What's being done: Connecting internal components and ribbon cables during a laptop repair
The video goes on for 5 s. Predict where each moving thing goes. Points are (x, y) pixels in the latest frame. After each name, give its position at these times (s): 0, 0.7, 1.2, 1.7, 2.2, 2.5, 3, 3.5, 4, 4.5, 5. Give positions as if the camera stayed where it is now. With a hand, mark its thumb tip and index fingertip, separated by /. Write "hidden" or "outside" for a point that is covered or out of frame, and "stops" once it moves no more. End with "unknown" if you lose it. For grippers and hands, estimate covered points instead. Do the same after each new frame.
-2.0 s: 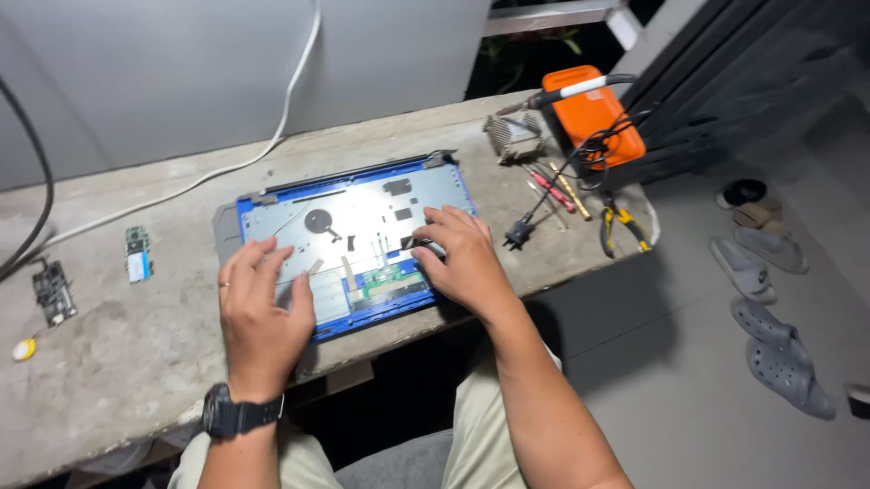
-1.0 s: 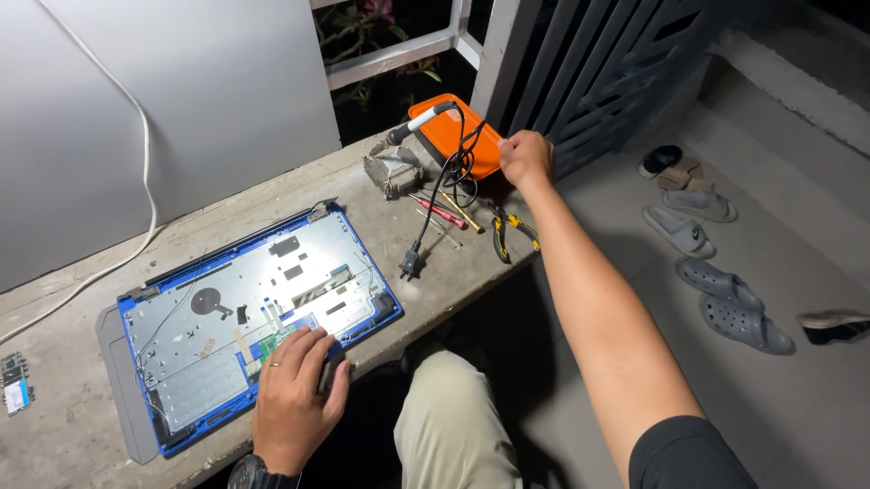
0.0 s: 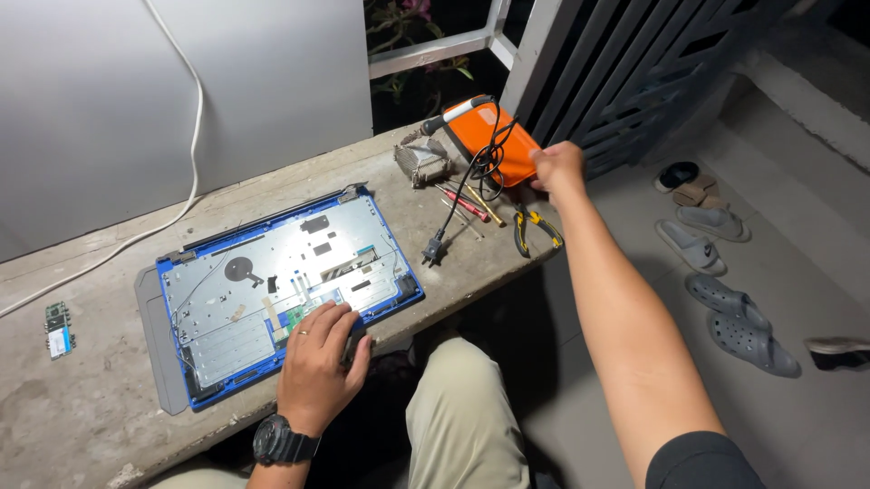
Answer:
orange plastic lid: (495, 143) (342, 300) (13, 441) outside outside outside stops
left hand: (366, 338)/(357, 315) (321, 369)/(306, 345) outside outside outside outside (285, 369)/(284, 348) (366, 391)/(363, 378) (371, 385)/(368, 375) stops
right hand: (533, 149)/(537, 155) (425, 290)/(434, 287) (267, 422)/(263, 423) (288, 423)/(285, 423) (282, 428)/(282, 427) (309, 392)/(304, 391) (507, 227)/(501, 233) (525, 143)/(518, 141) (515, 163)/(501, 157) (518, 149)/(512, 148) (529, 162)/(512, 154)

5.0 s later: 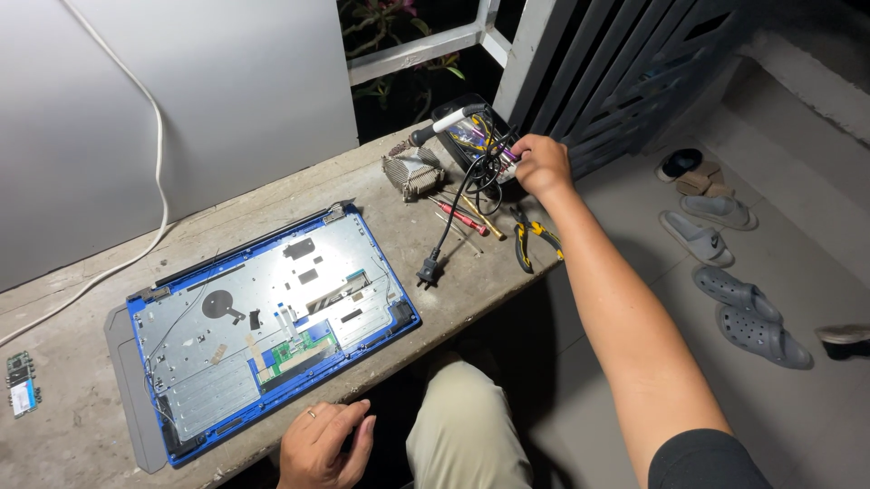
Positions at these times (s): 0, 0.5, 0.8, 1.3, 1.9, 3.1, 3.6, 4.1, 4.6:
black plastic tool container: (478, 140) (499, 138) (563, 161) (475, 395) outside (383, 479) (386, 478) (447, 415) (580, 184)
silver precision craft knife: hidden hidden hidden hidden hidden hidden (426, 444) (537, 413) (636, 177)
translucent knife cap: hidden hidden hidden hidden hidden hidden (411, 412) (504, 380) (625, 155)
left hand: (373, 416)/(369, 406) (369, 414)/(367, 406) (369, 416)/(365, 407) (416, 482)/(410, 413) outside/(348, 455) outside/(372, 458) outside/(372, 453) (427, 428)/(426, 384) (472, 359)/(476, 331)
right hand: (529, 162)/(511, 154) (555, 160)/(535, 149) (623, 190)/(603, 171) (572, 402)/(533, 386) (416, 487)/(402, 479) (417, 460)/(417, 454) (437, 466)/(439, 473) (512, 412)/(512, 407) (629, 188)/(641, 204)

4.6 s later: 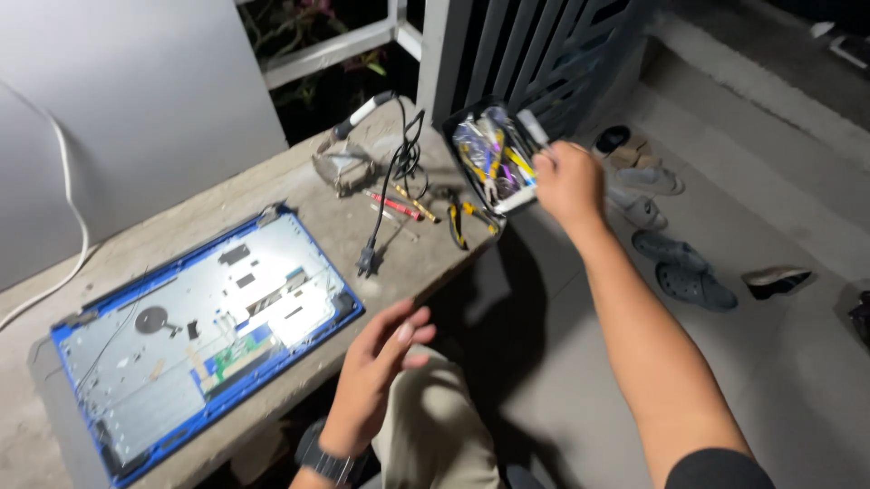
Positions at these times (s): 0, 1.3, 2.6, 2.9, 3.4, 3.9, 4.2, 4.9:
black plastic tool container: (493, 156) (407, 146) (407, 146) (407, 146) (407, 146) hidden hidden hidden
silver precision craft knife: (546, 147) (210, 488) (215, 373) (225, 376) (227, 369) (206, 398) (194, 408) (184, 414)
translucent knife cap: (531, 126) outside (20, 458) stops
left hand: (409, 327)/(414, 304) (187, 484)/(193, 475) (80, 448)/(78, 440) (115, 444)/(111, 434) (119, 441)/(118, 442) (170, 466)/(151, 446) (196, 467)/(142, 438) (103, 484)/(106, 467)
right hand: (542, 157)/(555, 171) outside (221, 373)/(208, 374) (233, 377)/(223, 378) (233, 374)/(218, 374) (225, 392)/(216, 393) (211, 405)/(203, 406) (195, 414)/(197, 407)

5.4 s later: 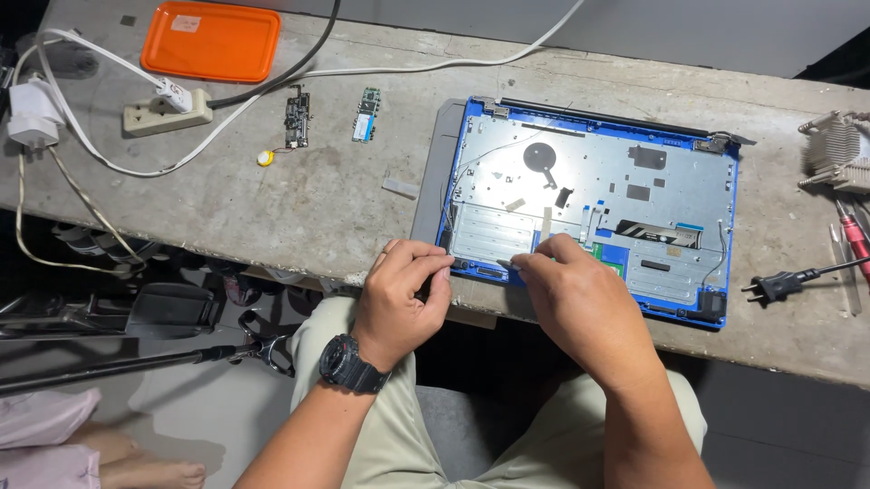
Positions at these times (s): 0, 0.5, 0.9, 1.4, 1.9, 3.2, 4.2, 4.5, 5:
silver precision craft knife: (508, 264) (501, 248) (494, 242) (466, 238) (463, 237) (463, 239) (464, 237) (462, 224) (461, 225)
right hand: (525, 274)/(516, 265) (519, 262)/(507, 252) (512, 255)/(497, 241) (483, 246)/(474, 242) (482, 248)/(475, 246) (482, 248)/(474, 249) (484, 238)/(477, 239) (479, 221)/(473, 229) (479, 225)/(466, 229)

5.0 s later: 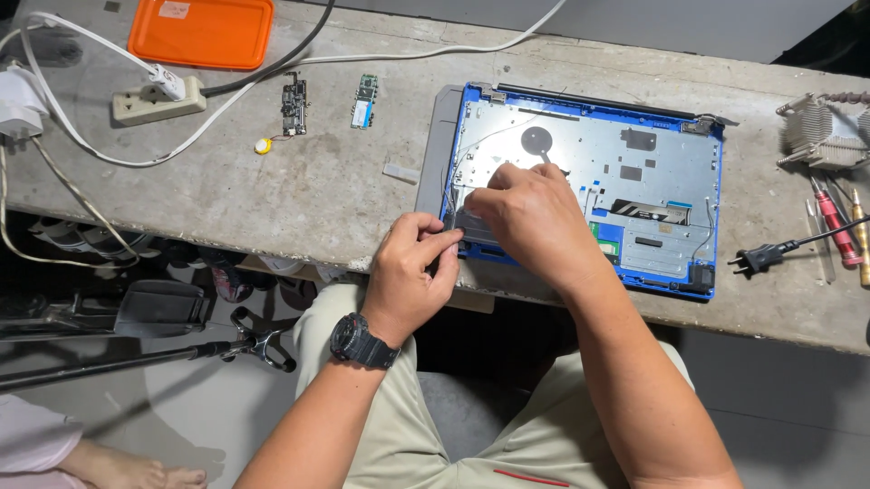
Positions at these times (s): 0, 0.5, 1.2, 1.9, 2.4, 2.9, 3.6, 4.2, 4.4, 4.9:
silver precision craft knife: (464, 208) (464, 208) (463, 210) (464, 208) (567, 204) (678, 261) (675, 269) (735, 258) (736, 259) (741, 254)
left hand: (451, 245)/(460, 233) (450, 245)/(461, 233) (450, 245)/(461, 233) (452, 245)/(459, 235) (462, 245)/(467, 233) (620, 334)/(637, 282) (633, 348)/(653, 312) (632, 319)/(648, 300) stops
right hand: (482, 207)/(468, 211) (483, 207)/(467, 212) (483, 205)/(473, 214) (479, 199)/(474, 210) (574, 212)/(561, 204) (690, 271)/(672, 257) (694, 274)/(683, 262) (743, 264)/(738, 247) (749, 267)/(740, 249) (753, 270)/(750, 247)

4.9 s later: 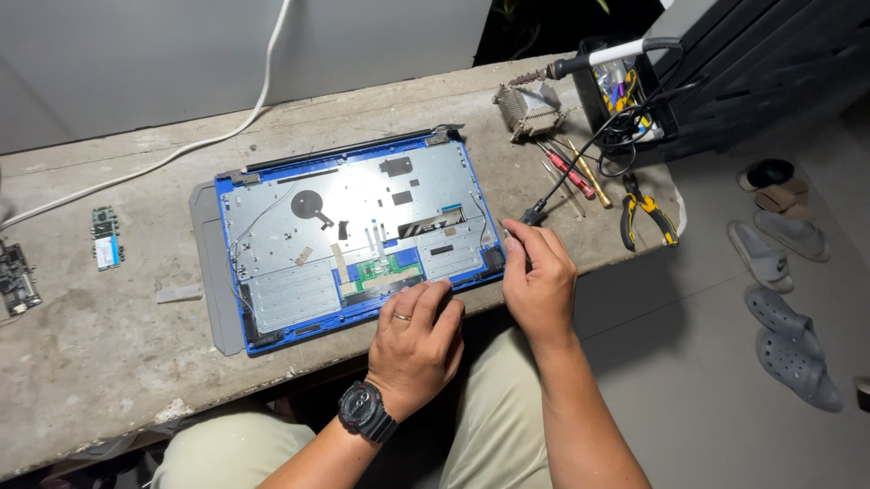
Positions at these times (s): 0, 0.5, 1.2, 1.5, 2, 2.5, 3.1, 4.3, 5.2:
opened blue laptop: (359, 239) (359, 239) (359, 239) (359, 239) (359, 239) (359, 239) (359, 239) (367, 233) (354, 286)
silver precision craft knife: (503, 231) (433, 182) (487, 155) (484, 157) (484, 156) (483, 156) (480, 153) (486, 152) (476, 188)
left hand: (455, 326)/(459, 303) (454, 331)/(455, 304) (451, 328)/(454, 305) (453, 324)/(456, 303) (455, 324)/(457, 301) (453, 322)/(457, 301) (454, 325)/(457, 303) (240, 258)/(227, 254) (236, 325)/(224, 311)
right hand: (517, 240)/(506, 223) (445, 190)/(431, 178) (496, 165)/(482, 139) (496, 166)/(481, 144) (495, 166)/(479, 144) (495, 165)/(477, 146) (491, 165)/(477, 142) (472, 168)/(471, 157) (457, 199)/(461, 191)

